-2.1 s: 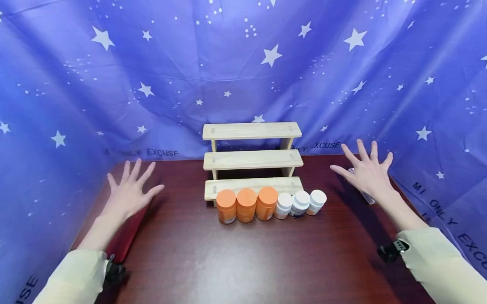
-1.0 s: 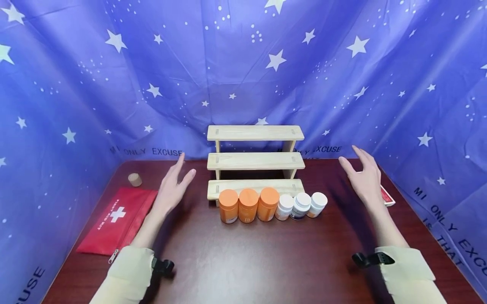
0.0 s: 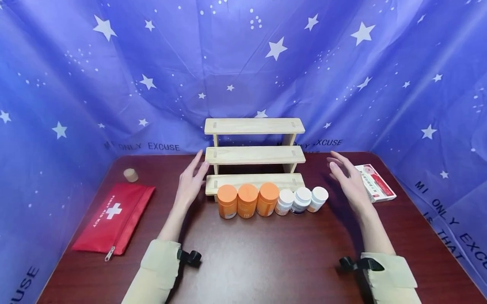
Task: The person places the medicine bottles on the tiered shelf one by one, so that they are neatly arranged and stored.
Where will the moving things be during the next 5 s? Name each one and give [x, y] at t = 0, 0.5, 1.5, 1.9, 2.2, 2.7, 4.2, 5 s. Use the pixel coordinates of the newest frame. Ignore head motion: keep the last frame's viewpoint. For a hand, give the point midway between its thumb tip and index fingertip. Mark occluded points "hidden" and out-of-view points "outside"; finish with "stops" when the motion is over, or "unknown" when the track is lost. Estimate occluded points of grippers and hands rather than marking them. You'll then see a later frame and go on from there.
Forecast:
white medicine bottle with orange label: [317, 199] [317, 199] [317, 198] [317, 198] [317, 196] [320, 191] [302, 133] [266, 107]
right hand: [336, 158] [330, 164] [319, 195] [319, 196] [319, 196] [323, 188] [306, 125] [267, 99]

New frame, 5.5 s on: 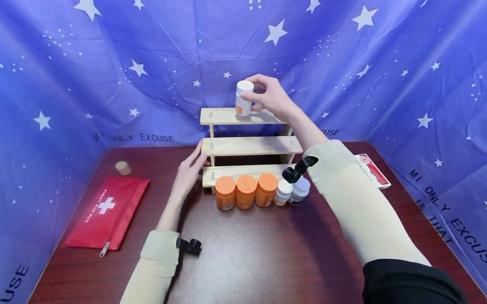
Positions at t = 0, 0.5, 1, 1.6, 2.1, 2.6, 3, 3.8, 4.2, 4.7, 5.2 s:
white medicine bottle with orange label: [244, 98] [236, 101] stops
right hand: [244, 89] [235, 92] [234, 94] [239, 99] [256, 103] [271, 113] [283, 127] [302, 157] [304, 169] [307, 182] [303, 187]

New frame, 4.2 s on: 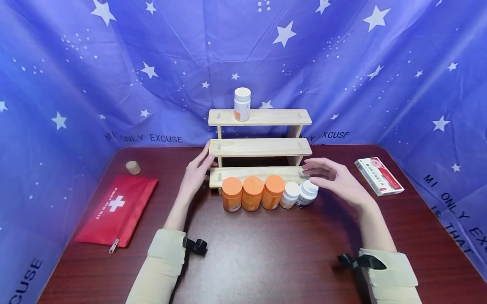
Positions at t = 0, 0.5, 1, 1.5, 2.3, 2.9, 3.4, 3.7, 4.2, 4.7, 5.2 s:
white medicine bottle with dark blue label: [307, 193] [307, 193] [307, 194] [307, 195] [310, 192] [315, 184] [318, 174] [317, 172] [314, 150] [306, 124] [293, 106]
right hand: [312, 172] [315, 184] [311, 190] [310, 191] [313, 187] [322, 176] [326, 165] [325, 162] [321, 138] [312, 111] [299, 92]

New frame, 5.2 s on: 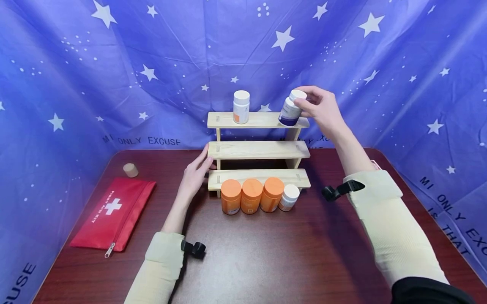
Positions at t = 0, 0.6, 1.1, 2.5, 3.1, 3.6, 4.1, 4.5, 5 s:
white medicine bottle with dark blue label: [292, 108] [277, 104] stops
right hand: [297, 95] [280, 90] [277, 95] [282, 100] [293, 110] [303, 131] [302, 157] [296, 172] [296, 182]

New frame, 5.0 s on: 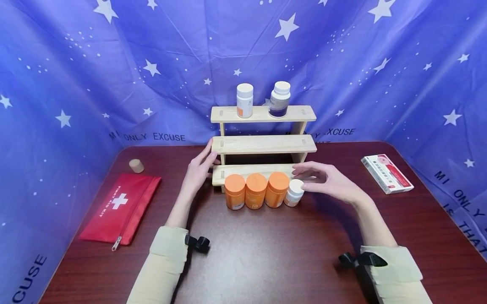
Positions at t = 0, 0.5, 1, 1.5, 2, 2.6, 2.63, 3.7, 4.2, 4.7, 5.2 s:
white medicine bottle with orange label: [294, 193] [294, 192] [295, 193] [296, 194] [298, 191] [306, 181] [306, 180] [306, 158] [283, 139] [260, 127] [243, 130]
right hand: [302, 178] [297, 188] [297, 191] [297, 190] [301, 187] [311, 175] [311, 174] [311, 151] [286, 131] [261, 118] [242, 121]

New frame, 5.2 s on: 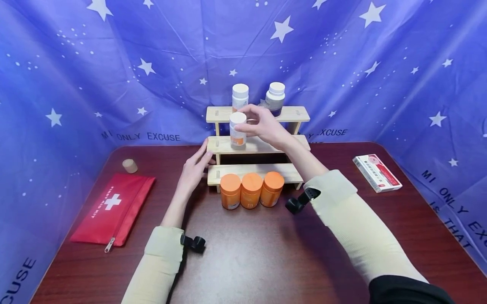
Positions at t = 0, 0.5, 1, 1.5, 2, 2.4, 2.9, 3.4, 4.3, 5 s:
right hand: [238, 121] [240, 126] [241, 126] [242, 128] [254, 131] [270, 139] [279, 159] [277, 173] [273, 186] [274, 185]

